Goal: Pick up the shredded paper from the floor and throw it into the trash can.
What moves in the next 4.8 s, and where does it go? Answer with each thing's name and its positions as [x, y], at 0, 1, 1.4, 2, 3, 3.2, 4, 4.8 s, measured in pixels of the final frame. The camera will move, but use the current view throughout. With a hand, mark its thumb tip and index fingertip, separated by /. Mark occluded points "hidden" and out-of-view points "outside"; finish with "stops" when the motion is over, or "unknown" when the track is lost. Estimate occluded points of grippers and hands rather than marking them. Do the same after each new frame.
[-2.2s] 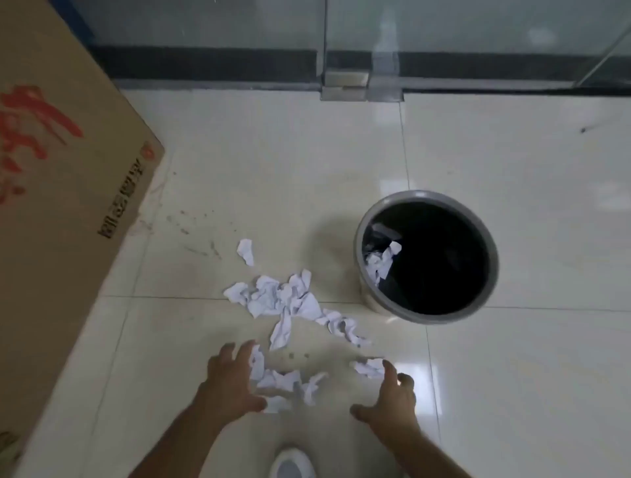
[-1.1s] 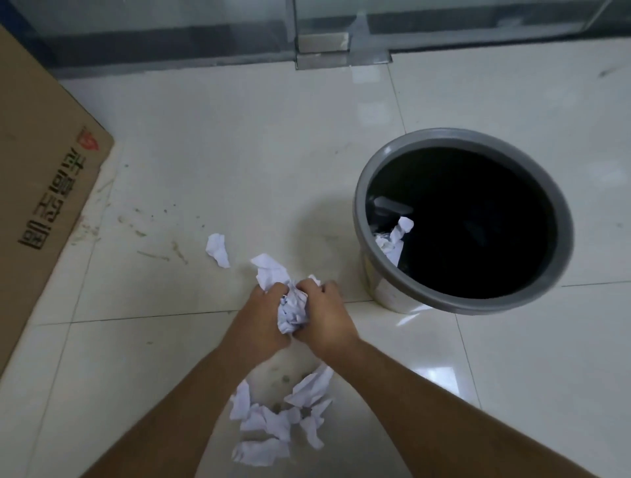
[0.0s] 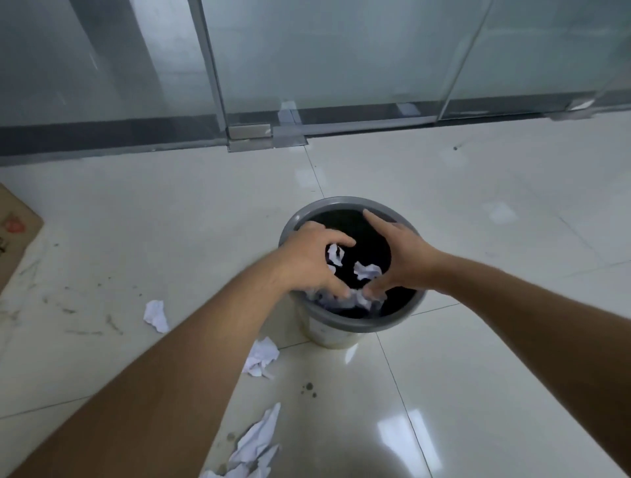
bunch of white paper scraps: [250, 449] [250, 449] [194, 415] outside [188, 375] [220, 234] [349, 232] hidden
left hand: [350, 294]/[356, 236] [172, 358]/[161, 325] outside/[158, 446] outside [234, 381]/[215, 378] [239, 258]/[217, 244] [340, 283]/[340, 222] [254, 331]/[251, 296]
right hand: [361, 295]/[368, 209] [249, 378]/[237, 338] [270, 468]/[253, 403] outside/[263, 448] [237, 379]/[228, 361] [243, 255]/[236, 229] [347, 272]/[353, 214] [259, 344]/[254, 322]

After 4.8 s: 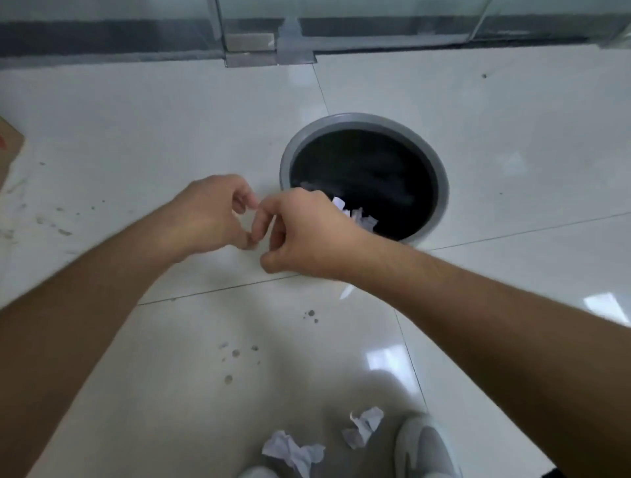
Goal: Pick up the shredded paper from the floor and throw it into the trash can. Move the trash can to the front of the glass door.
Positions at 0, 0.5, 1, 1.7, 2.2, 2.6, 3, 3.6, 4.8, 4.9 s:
small bunch of white paper scraps: [311, 448] [323, 456] [328, 421] [259, 137] [387, 96] [364, 171] hidden hidden hidden hidden
left hand: [259, 251]/[256, 214] outside/[306, 421] [320, 409]/[317, 407] [238, 139]/[250, 138] [366, 99]/[370, 102] [333, 111]/[342, 79] [297, 124]/[275, 100] [285, 165]/[282, 148] unknown
right hand: [265, 261]/[260, 239] [343, 452]/[348, 387] [329, 426]/[326, 398] [253, 166]/[267, 140] [370, 128]/[386, 102] [375, 151]/[387, 97] [427, 138]/[456, 102] [435, 183]/[432, 159] unknown

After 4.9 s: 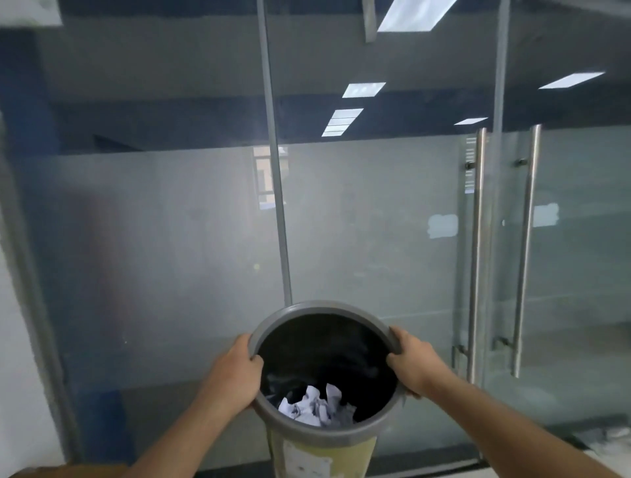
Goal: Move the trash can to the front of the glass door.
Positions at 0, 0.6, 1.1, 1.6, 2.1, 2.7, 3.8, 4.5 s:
gray-rimmed yellow trash can: [326, 376] outside outside outside outside outside outside outside
left hand: [260, 352]/[265, 342] [569, 361]/[577, 357] outside outside outside outside outside outside
right hand: [392, 355]/[385, 334] outside outside outside outside outside outside outside

